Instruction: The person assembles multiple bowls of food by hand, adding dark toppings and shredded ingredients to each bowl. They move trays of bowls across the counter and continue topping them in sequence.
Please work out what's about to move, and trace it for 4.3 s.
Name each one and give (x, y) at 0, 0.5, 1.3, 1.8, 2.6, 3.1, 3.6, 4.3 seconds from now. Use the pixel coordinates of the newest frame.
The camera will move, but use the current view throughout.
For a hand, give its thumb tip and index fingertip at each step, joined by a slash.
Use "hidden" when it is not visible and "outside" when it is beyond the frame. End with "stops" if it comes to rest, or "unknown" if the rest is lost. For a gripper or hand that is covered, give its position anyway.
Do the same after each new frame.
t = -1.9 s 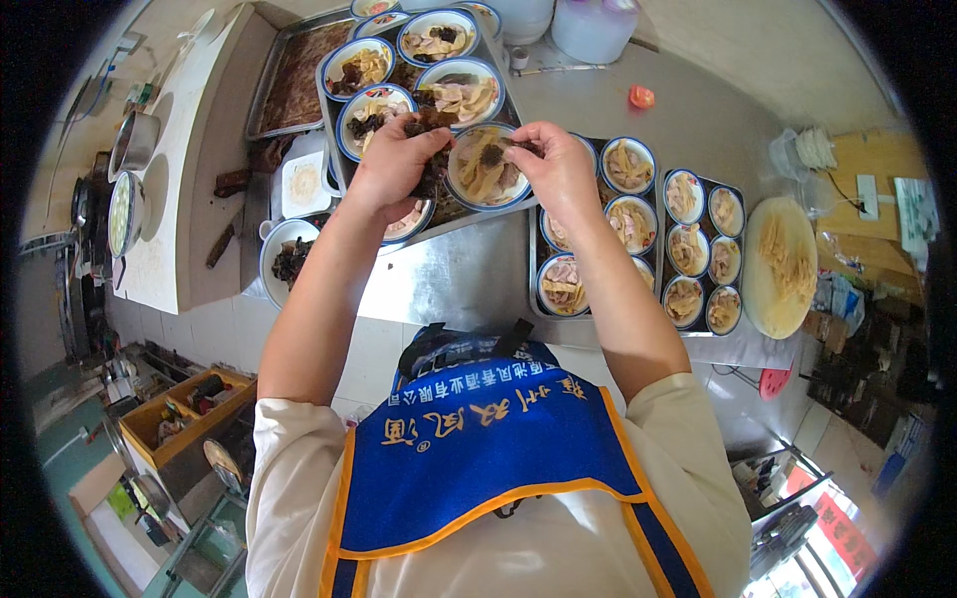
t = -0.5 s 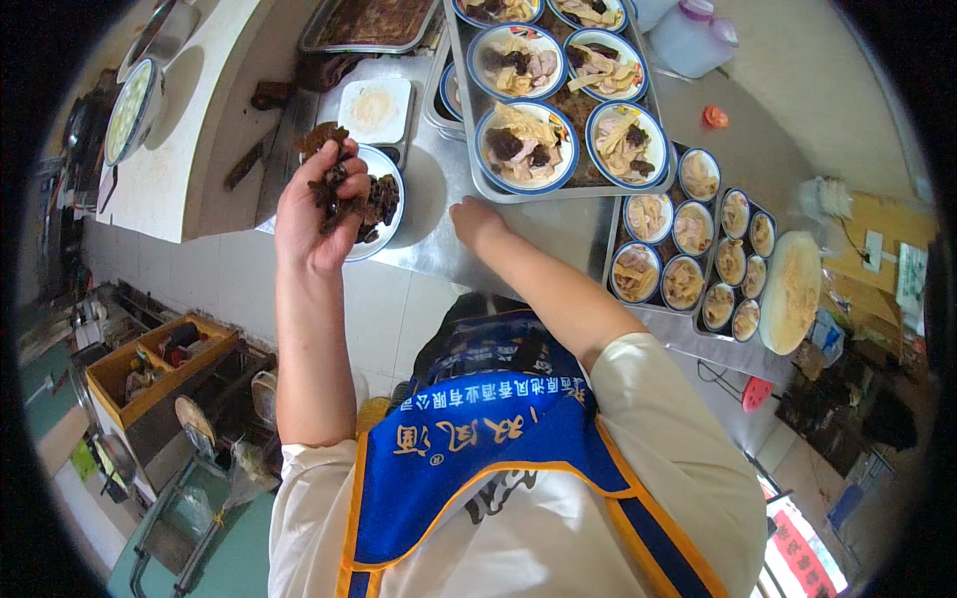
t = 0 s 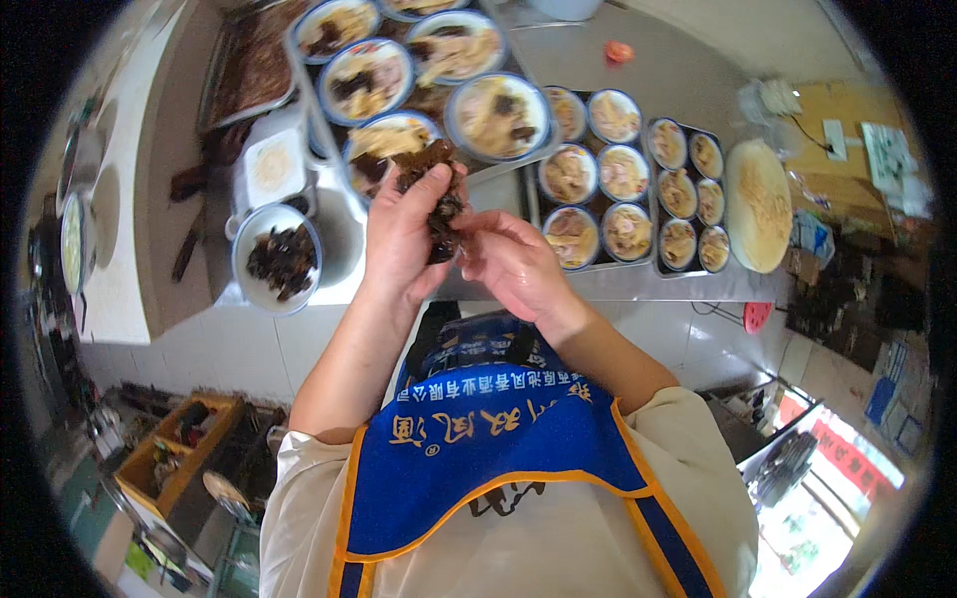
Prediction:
handful of dark wood ear mushrooms: (437, 197) (639, 153) (580, 122) (572, 125) (599, 121) (576, 127) (563, 148) (569, 154)
left hand: (440, 166)/(442, 159) (640, 135)/(636, 132) (573, 103)/(574, 104) (561, 104)/(564, 105) (594, 108)/(587, 107) (576, 111)/(572, 109) (564, 137)/(561, 132) (568, 142)/(564, 136)
right hand: (486, 231)/(475, 232) (640, 177)/(639, 170) (614, 141)/(611, 134) (628, 123)/(625, 108) (613, 126)/(616, 117) (623, 116)/(620, 116) (618, 156)/(618, 143) (625, 120)/(624, 109)

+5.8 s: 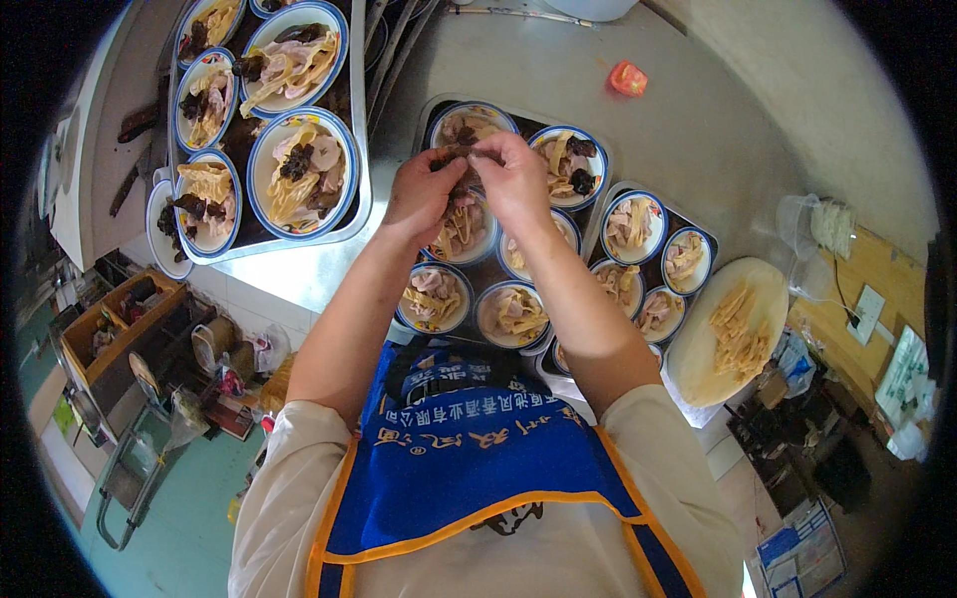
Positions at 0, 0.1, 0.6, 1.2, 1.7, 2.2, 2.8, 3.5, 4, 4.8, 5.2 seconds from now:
handful of dark wood ear mushrooms: (461, 169) (463, 170) (432, 199) (418, 213) (409, 227) (419, 235) (419, 250) (416, 255) (472, 263) (511, 271) (510, 271)
left hand: (463, 158)/(466, 156) (460, 153)/(464, 152) (433, 165)/(437, 165) (419, 182)/(421, 181) (416, 201)/(421, 193) (430, 216)/(433, 211) (440, 248)/(438, 241) (441, 264)/(431, 244) (489, 278)/(490, 254) (525, 280)/(522, 272) (522, 282)/(522, 267)
right hand: (473, 158)/(476, 151) (474, 158)/(480, 151) (509, 138)/(512, 133) (506, 139)/(508, 124) (450, 157)/(453, 143) (468, 220)/(466, 208) (468, 234)/(475, 211) (472, 241)/(487, 217) (504, 261)/(499, 252) (533, 278)/(524, 268) (535, 267)/(524, 259)

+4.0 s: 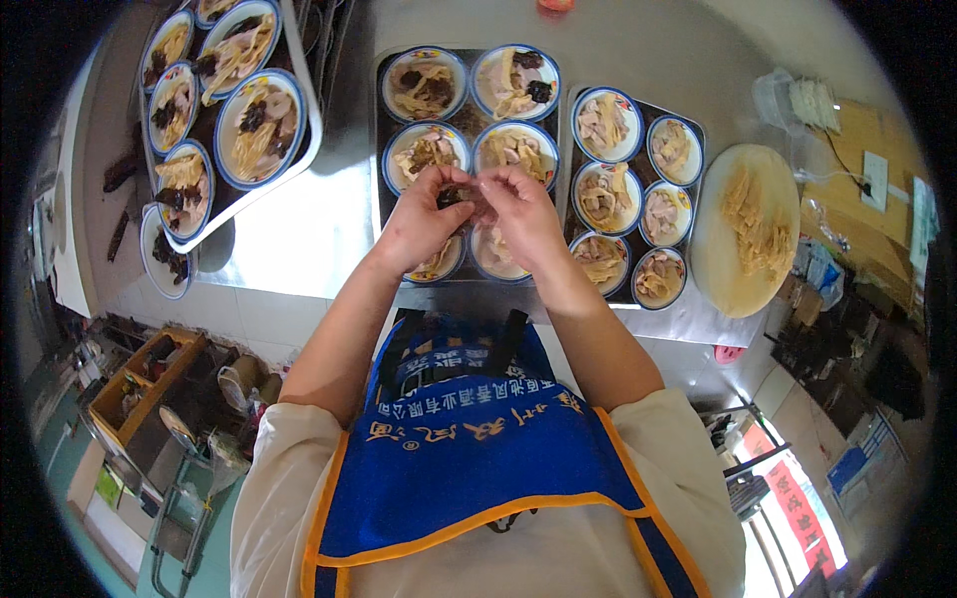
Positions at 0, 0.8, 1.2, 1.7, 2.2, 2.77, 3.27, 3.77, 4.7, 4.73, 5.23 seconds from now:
handful of dark wood ear mushrooms: (452, 196) (493, 194) (493, 197) (477, 189) (479, 179) (488, 189) (465, 209) (477, 248) (484, 245) (485, 246) (495, 249)
left hand: (472, 206)/(467, 184) (510, 200)/(506, 195) (507, 203)/(504, 189) (498, 187)/(495, 186) (492, 168)/(493, 143) (489, 181)/(502, 153) (470, 172)/(473, 170) (474, 221)/(481, 213) (484, 247)/(481, 228) (486, 249)/(482, 230) (493, 255)/(492, 235)
right hand: (482, 184)/(476, 179) (515, 192)/(505, 188) (517, 186)/(506, 184) (522, 172)/(516, 169) (534, 174)/(541, 158) (510, 172)/(504, 172) (516, 196)/(522, 182) (488, 244)/(496, 238) (502, 258)/(505, 245) (501, 258)/(503, 245) (510, 262)/(512, 247)

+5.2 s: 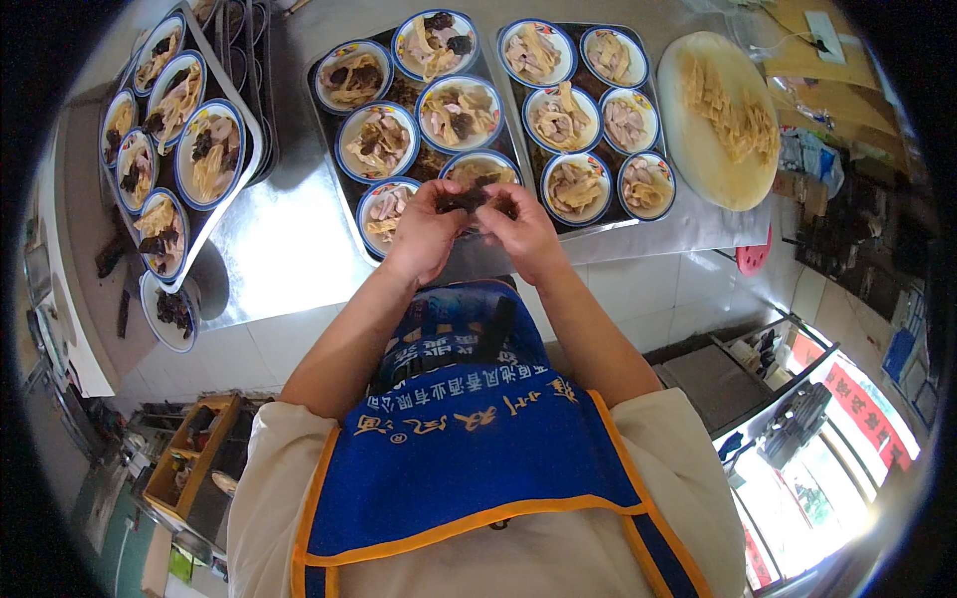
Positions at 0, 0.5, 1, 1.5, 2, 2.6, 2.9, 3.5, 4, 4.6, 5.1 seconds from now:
handful of dark wood ear mushrooms: (467, 202) (431, 203) (406, 227) (386, 236) (390, 235) (397, 224) (396, 231) (445, 205) (476, 142) (562, 74) hidden
left hand: (466, 209)/(460, 189) (440, 197)/(435, 189) (410, 228)/(404, 220) (379, 239)/(377, 224) (388, 242)/(383, 220) (390, 230)/(390, 217) (390, 229)/(394, 218) (381, 231)/(371, 209) (477, 148)/(480, 149) (529, 64)/(517, 64) (469, 138)/(465, 124)
right hand: (485, 209)/(484, 196) (494, 204)/(502, 187) (409, 238)/(416, 223) (404, 246)/(413, 219) (414, 220)/(415, 203) (400, 230)/(405, 202) (397, 232)/(397, 230) (441, 211)/(437, 204) (484, 138)/(481, 142) (555, 79)/(556, 76) (568, 82)/(573, 68)

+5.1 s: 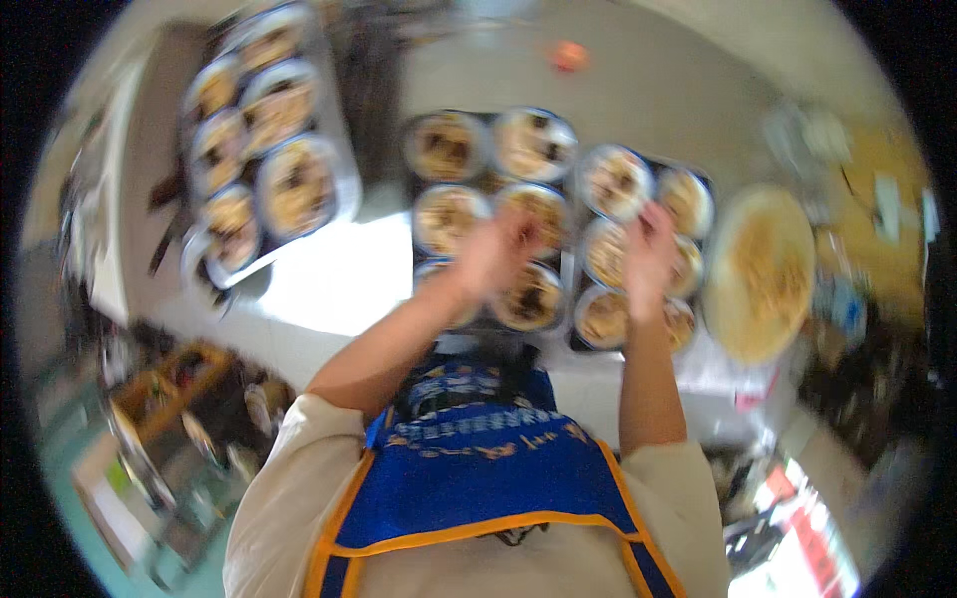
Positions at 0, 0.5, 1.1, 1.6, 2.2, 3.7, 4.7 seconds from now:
handful of dark wood ear mushrooms: hidden hidden hidden (241, 254) (205, 274) (650, 207) (671, 207)
left hand: (532, 246)/(533, 231) (227, 297)/(218, 284) (230, 267)/(235, 256) (246, 269)/(241, 243) (197, 264)/(199, 257) (639, 173)/(651, 177) (675, 191)/(672, 193)
right hand: (636, 218)/(645, 204) (371, 300)/(370, 290) (332, 315)/(331, 304) (320, 314)/(320, 303) (318, 318)/(319, 308) (674, 216)/(670, 205) (691, 211)/(694, 201)

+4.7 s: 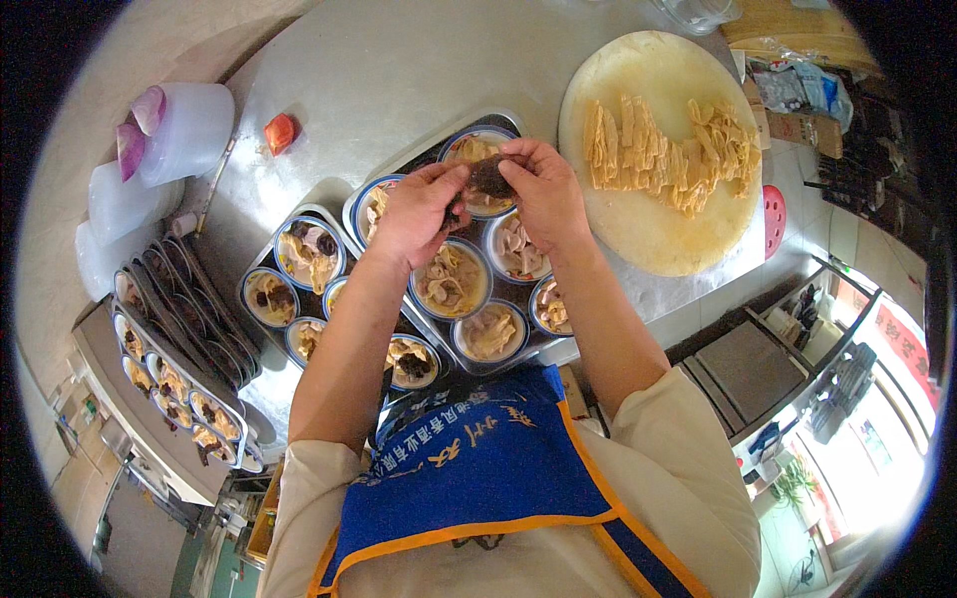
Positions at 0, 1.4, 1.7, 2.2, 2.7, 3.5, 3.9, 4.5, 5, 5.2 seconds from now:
handful of dark wood ear mushrooms: (473, 185) (463, 291) (446, 306) (434, 298) (423, 289) (453, 360) (501, 341) (510, 332) (546, 323) (542, 330)
left hand: (459, 169)/(466, 166) (459, 289)/(469, 271) (446, 300)/(453, 285) (441, 304)/(441, 287) (433, 292)/(430, 279) (452, 360)/(459, 346) (506, 348)/(497, 333) (513, 311)/(530, 301) (544, 323)/(551, 306) (547, 328)/(547, 318)
right hand: (501, 166)/(500, 150) (500, 284)/(507, 260) (463, 307)/(469, 292) (455, 299)/(459, 282) (481, 284)/(477, 277) (510, 340)/(510, 319) (512, 344)/(508, 331) (552, 334)/(567, 311) (550, 325)/(552, 306) (550, 327)/(555, 310)

